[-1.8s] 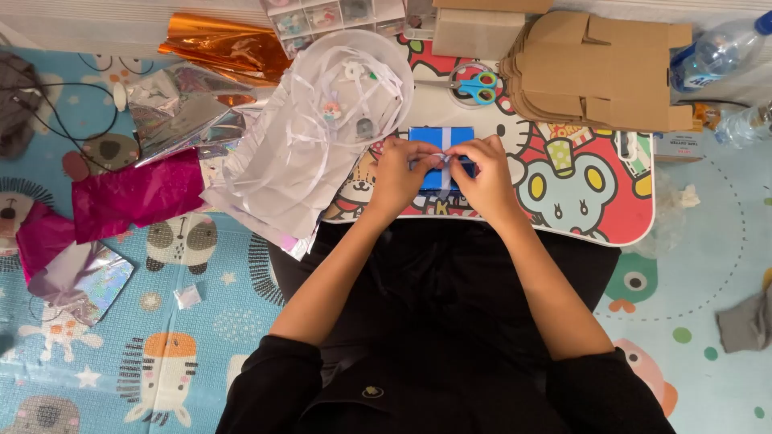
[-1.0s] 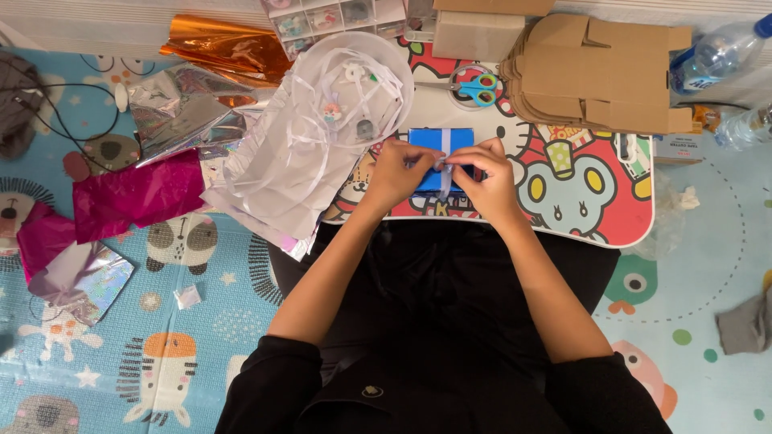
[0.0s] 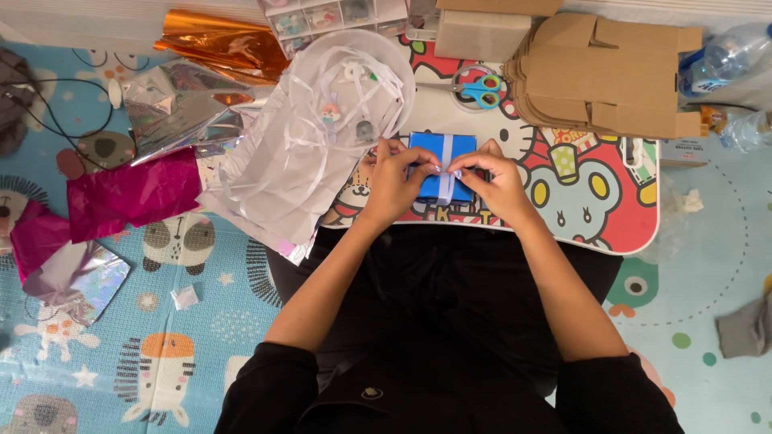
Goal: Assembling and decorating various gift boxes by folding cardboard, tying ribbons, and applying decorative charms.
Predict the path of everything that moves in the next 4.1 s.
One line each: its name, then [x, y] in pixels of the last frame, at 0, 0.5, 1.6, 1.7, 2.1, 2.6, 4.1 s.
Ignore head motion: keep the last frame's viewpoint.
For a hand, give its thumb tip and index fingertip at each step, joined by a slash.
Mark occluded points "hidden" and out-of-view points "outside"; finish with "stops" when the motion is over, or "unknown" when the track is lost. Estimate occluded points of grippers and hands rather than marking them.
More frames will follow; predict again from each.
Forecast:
right hand: [454, 172]/[450, 169] [452, 173]/[459, 159] [452, 175]/[449, 155] [451, 173]/[449, 161] [452, 165]/[447, 154] [454, 166]/[457, 156] [451, 169]/[447, 172]

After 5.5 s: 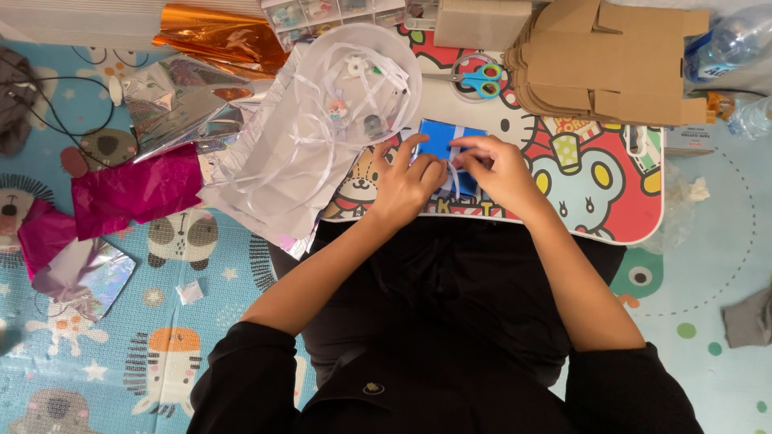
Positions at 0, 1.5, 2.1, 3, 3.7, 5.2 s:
left hand: [442, 155]/[435, 168] [435, 173]/[439, 164] [438, 159]/[438, 131] [439, 152]/[435, 151] [447, 164]/[437, 154] [430, 173]/[418, 140]
right hand: [460, 159]/[450, 150] [473, 124]/[468, 109] [484, 149]/[476, 128] [454, 153]/[457, 129] [446, 172]/[448, 135] [465, 187]/[492, 151]

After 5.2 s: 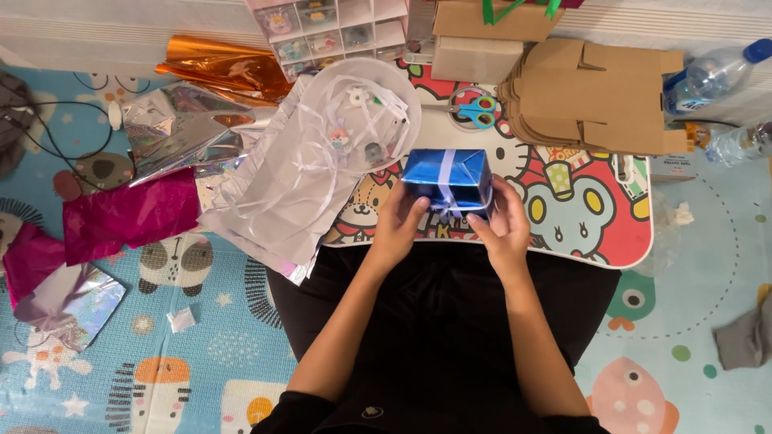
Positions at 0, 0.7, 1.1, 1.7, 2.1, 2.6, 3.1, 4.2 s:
blue foil gift box with white ribbon: [448, 180] [447, 184] [460, 188] [472, 187] [475, 191] [476, 192] [470, 201] [491, 213]
left hand: [430, 200]/[418, 170] [420, 190]/[412, 166] [430, 196]/[419, 175] [468, 211]/[455, 165] [484, 220]/[471, 171] [484, 218]/[478, 176] [461, 201]/[453, 164] [456, 199]/[462, 202]
right hand: [464, 214]/[489, 180] [466, 208]/[489, 182] [476, 208]/[477, 185] [477, 188]/[481, 183] [488, 186]/[490, 189] [494, 185]/[490, 175] [502, 186]/[509, 181] [492, 214]/[501, 177]

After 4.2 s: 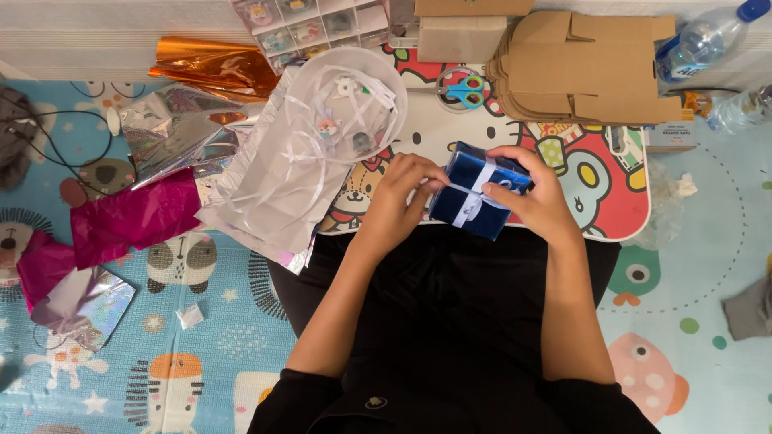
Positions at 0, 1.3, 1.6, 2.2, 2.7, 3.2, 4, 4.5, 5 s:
blue foil gift box with white ribbon: [479, 192] [457, 188] [459, 184] [456, 189] [455, 193] [449, 196] [460, 193] [460, 192] [462, 208]
left hand: [441, 179]/[447, 181] [449, 184]/[439, 177] [459, 189]/[443, 170] [453, 186]/[439, 161] [453, 191]/[443, 161] [453, 192]/[443, 172] [456, 197]/[449, 168] [453, 190]/[452, 162] [467, 221]/[462, 182]
right hand: [482, 193]/[489, 156] [475, 183]/[492, 149] [465, 189]/[490, 157] [463, 187]/[497, 165] [469, 185]/[498, 171] [464, 192]/[491, 170] [463, 194]/[496, 160] [460, 200]/[497, 159] [462, 227]/[465, 191]

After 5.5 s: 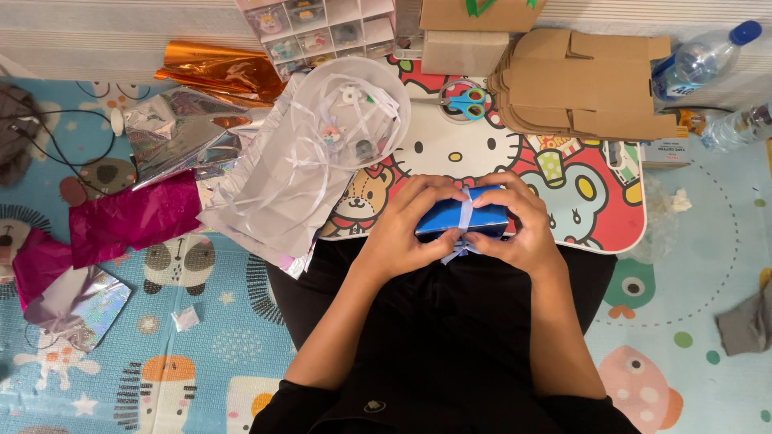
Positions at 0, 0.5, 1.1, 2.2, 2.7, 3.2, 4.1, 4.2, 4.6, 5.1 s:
blue foil gift box with white ribbon: [463, 216] [472, 205] [560, 119] outside outside outside hidden hidden hidden hidden
left hand: [463, 231]/[465, 197] [451, 211]/[435, 160] [423, 182]/[426, 178] [425, 176]/[425, 170] [428, 174]/[426, 171] [427, 172]/[426, 176] [422, 175]/[427, 205] [422, 176]/[428, 204] [425, 174]/[429, 203] [429, 177]/[430, 206]
right hand: [464, 235]/[475, 202] [494, 189]/[501, 170] [599, 131]/[571, 125] outside outside [572, 5]/outside [496, 141]/[477, 150] [498, 139]/[481, 147] [498, 142]/[485, 145] [484, 138]/[474, 142]

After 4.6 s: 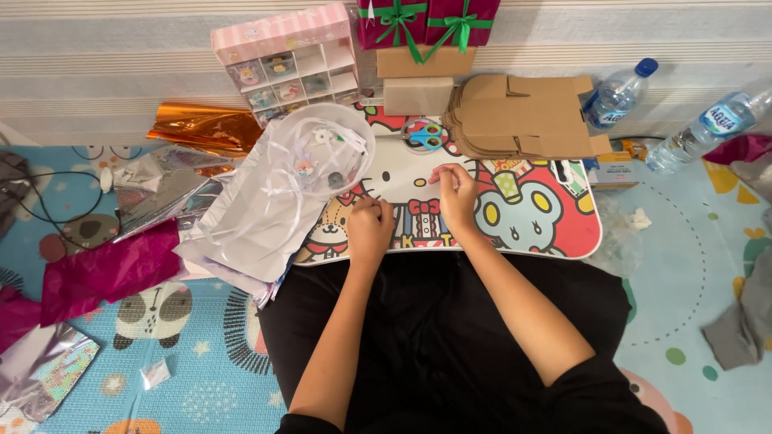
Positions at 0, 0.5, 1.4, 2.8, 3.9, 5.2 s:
brown cardboard box blank: [528, 116] [528, 116] [516, 121] [449, 179] [430, 168] [422, 186]
left hand: [381, 202]/[388, 228] [385, 204]/[389, 230] [410, 187]/[397, 210] [393, 180]/[392, 150] [369, 167]/[402, 174] [431, 195]/[414, 173]
right hand: [442, 172]/[431, 176] [431, 170]/[423, 174] [473, 156]/[475, 144] [466, 155]/[492, 114] [475, 156]/[462, 143] [425, 183]/[427, 176]

